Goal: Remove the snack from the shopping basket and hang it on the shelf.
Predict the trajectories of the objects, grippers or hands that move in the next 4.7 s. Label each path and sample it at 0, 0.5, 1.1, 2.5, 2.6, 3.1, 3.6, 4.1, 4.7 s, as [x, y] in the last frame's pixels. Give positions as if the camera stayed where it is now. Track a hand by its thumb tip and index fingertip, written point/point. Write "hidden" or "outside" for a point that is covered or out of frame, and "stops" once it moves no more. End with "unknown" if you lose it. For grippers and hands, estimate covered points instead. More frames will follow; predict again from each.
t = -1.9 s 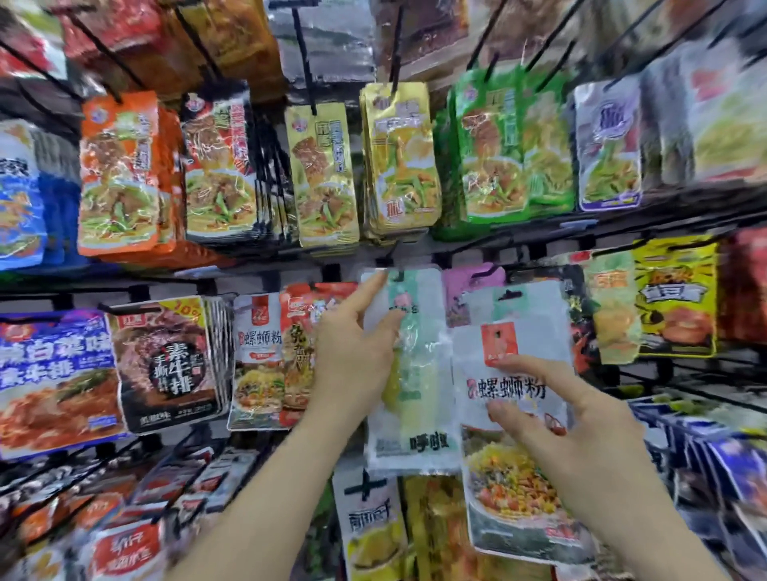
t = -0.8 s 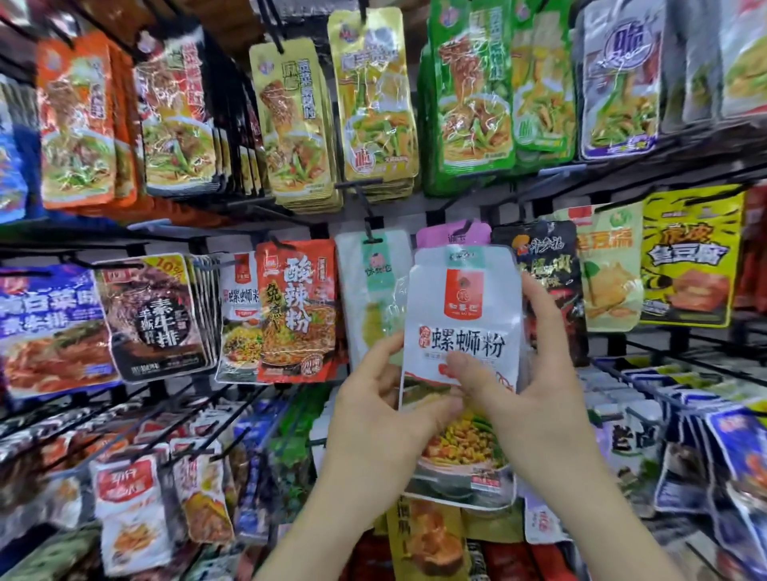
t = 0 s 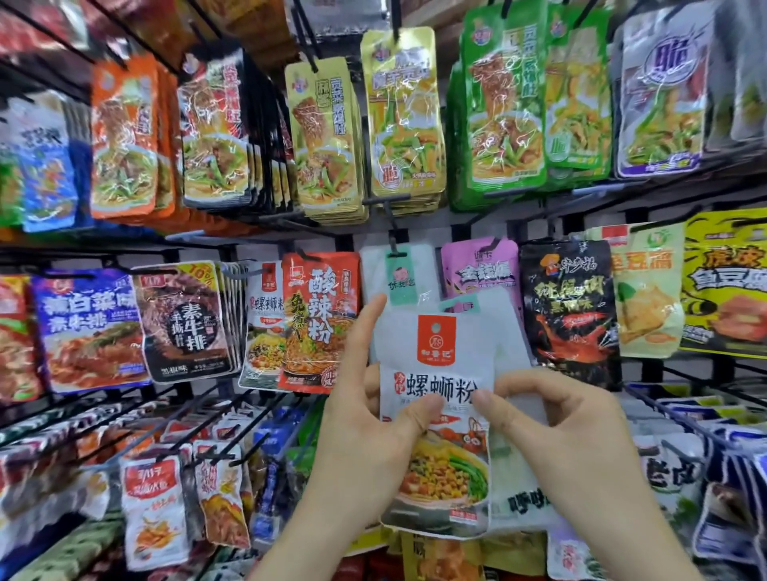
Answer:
white noodle snack packet: [436, 419] [269, 425] [190, 361] [264, 329] [258, 325] stops
pale green translucent snack packet: [509, 413] [372, 456] [234, 431] [293, 382] [291, 375] [264, 400] [379, 345] [396, 352] [397, 330]
left hand: [446, 396]/[394, 295] [273, 386]/[247, 317] [181, 289]/[184, 265] [249, 314]/[241, 290] [234, 312]/[241, 309] [276, 359]/[248, 293] [367, 309]/[356, 227] [381, 312]/[366, 241] [366, 345]/[367, 303]
right hand: [472, 395]/[483, 406] [355, 440]/[325, 378] [205, 313]/[225, 366] [315, 337]/[285, 309] [309, 333]/[284, 301] [308, 351]/[293, 303] [388, 283]/[397, 237] [386, 307]/[404, 239] [403, 309]/[424, 261]

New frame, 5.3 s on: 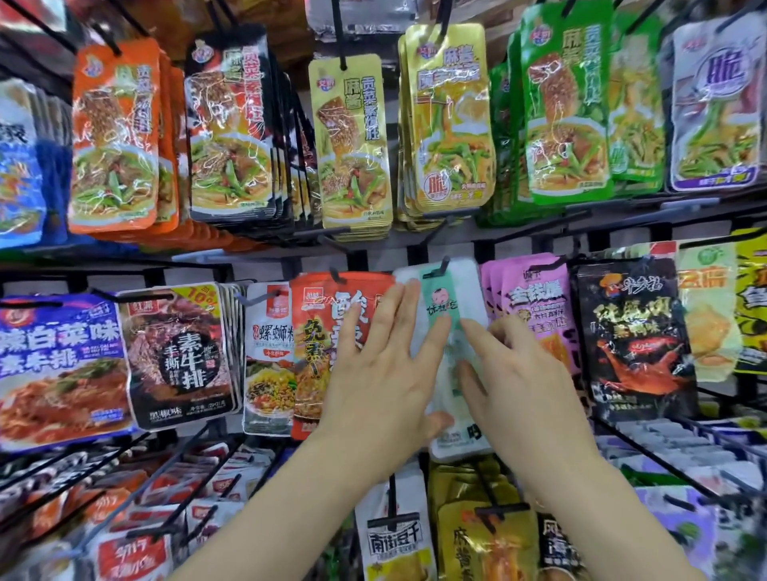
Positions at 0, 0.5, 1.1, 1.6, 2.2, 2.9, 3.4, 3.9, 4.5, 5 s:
left hand: [459, 402]/[449, 296] [393, 443]/[388, 397] outside unknown
right hand: [458, 376]/[461, 339] [486, 408]/[467, 379] outside unknown

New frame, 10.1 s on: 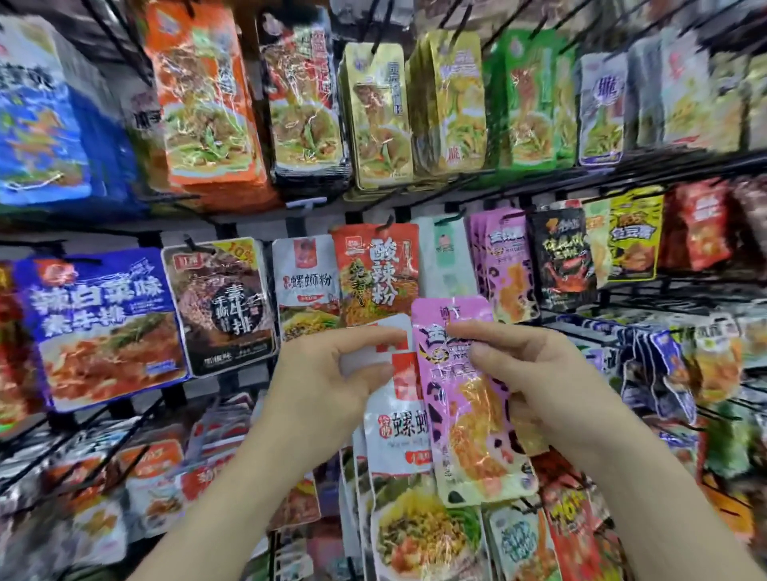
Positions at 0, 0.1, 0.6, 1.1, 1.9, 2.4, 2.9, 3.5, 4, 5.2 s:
purple snack packet: [470, 401] [495, 387] [581, 280] [559, 267] [544, 275] [525, 271] [499, 268] [512, 262] stops
bunch of white noodle snack packets: [410, 461] [435, 447] [533, 344] [536, 327] [522, 334] [511, 342] [539, 330] [528, 348] [533, 351] [433, 414]
left hand: [396, 363]/[414, 336] [419, 353]/[439, 324] [511, 279]/[546, 231] [518, 270]/[551, 201] [516, 275]/[528, 205] [491, 283]/[517, 218] [505, 272]/[522, 199] [489, 263]/[487, 219] [478, 275]/[474, 253] [382, 303]/[374, 273]
right hand: [476, 348]/[454, 332] [493, 344]/[479, 318] [563, 233]/[562, 204] [542, 223]/[538, 189] [534, 219]/[531, 205] [519, 240]/[526, 213] [499, 265]/[507, 230] [525, 308]/[524, 276] [545, 302]/[551, 255] [402, 362]/[390, 348]

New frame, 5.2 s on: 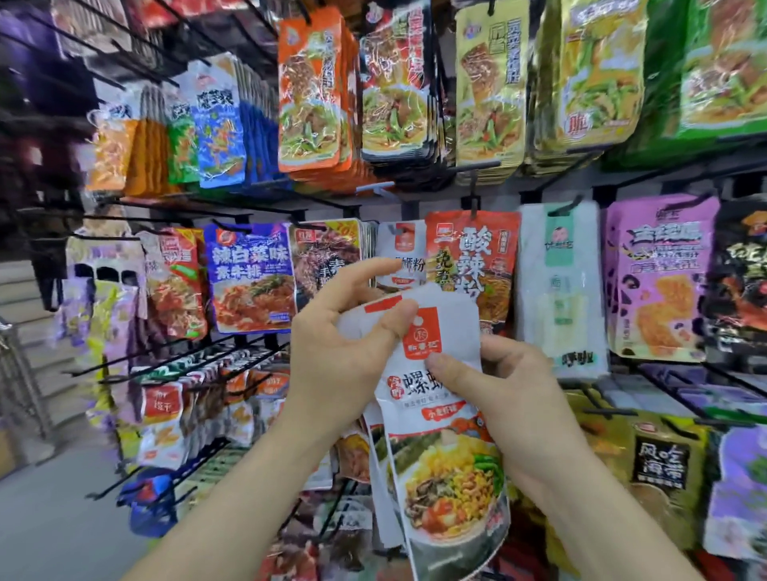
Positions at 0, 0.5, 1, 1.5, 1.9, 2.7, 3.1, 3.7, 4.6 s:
bunch of white noodle snack packets: [437, 425] [395, 420] [404, 403] [422, 398] [440, 390] [437, 371] [435, 369] [438, 385] [412, 391]
white noodle snack packet: hidden hidden [376, 273] [384, 288] [392, 280] [399, 284] stops
purple snack packet: hidden hidden hidden hidden hidden [367, 316] [358, 318] [353, 310] [360, 292]
left hand: [408, 294]/[400, 262] [380, 304]/[387, 329] [358, 238]/[357, 230] [380, 237]/[387, 214] [385, 257]/[397, 217] [398, 315]/[409, 329] [381, 310]/[354, 322] [363, 287]/[371, 276] [343, 263]/[348, 265]
right hand: [426, 361]/[417, 344] [399, 364]/[393, 337] [407, 345]/[398, 332] [425, 353]/[421, 336] [445, 335]/[437, 321] [445, 317]/[446, 298] [446, 314]/[445, 303] [429, 323]/[423, 315] [417, 346]/[401, 319]

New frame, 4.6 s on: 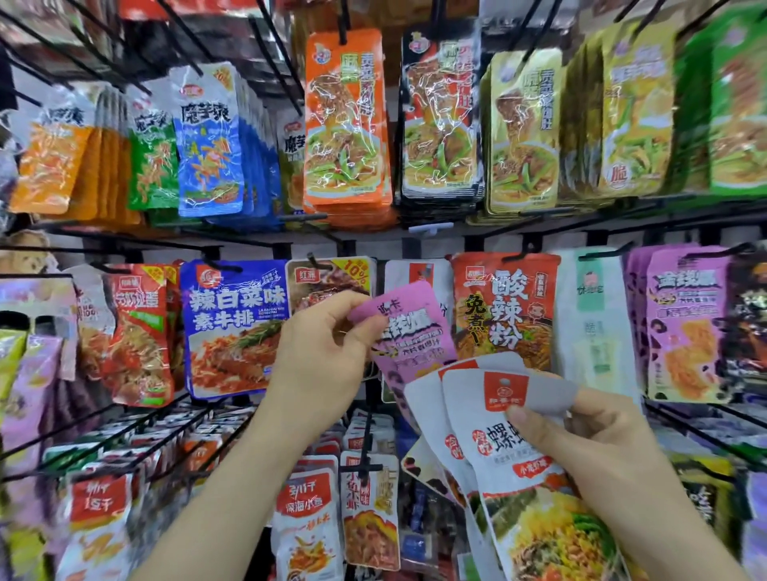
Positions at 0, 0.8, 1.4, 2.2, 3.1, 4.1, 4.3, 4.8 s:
bunch of white noodle snack packets: [521, 479] [567, 461] outside outside outside outside outside outside
purple snack packet: [411, 347] [460, 357] outside outside [760, 303] [736, 303] [735, 304] [674, 318]
left hand: [389, 314]/[394, 316] [464, 303]/[478, 282] [753, 273]/[762, 231] outside [749, 245]/outside [726, 260]/[732, 240] [728, 293]/[742, 233] [657, 306]/[655, 267]
right hand: [507, 416]/[493, 386] [564, 417]/[545, 391] outside outside outside outside outside outside

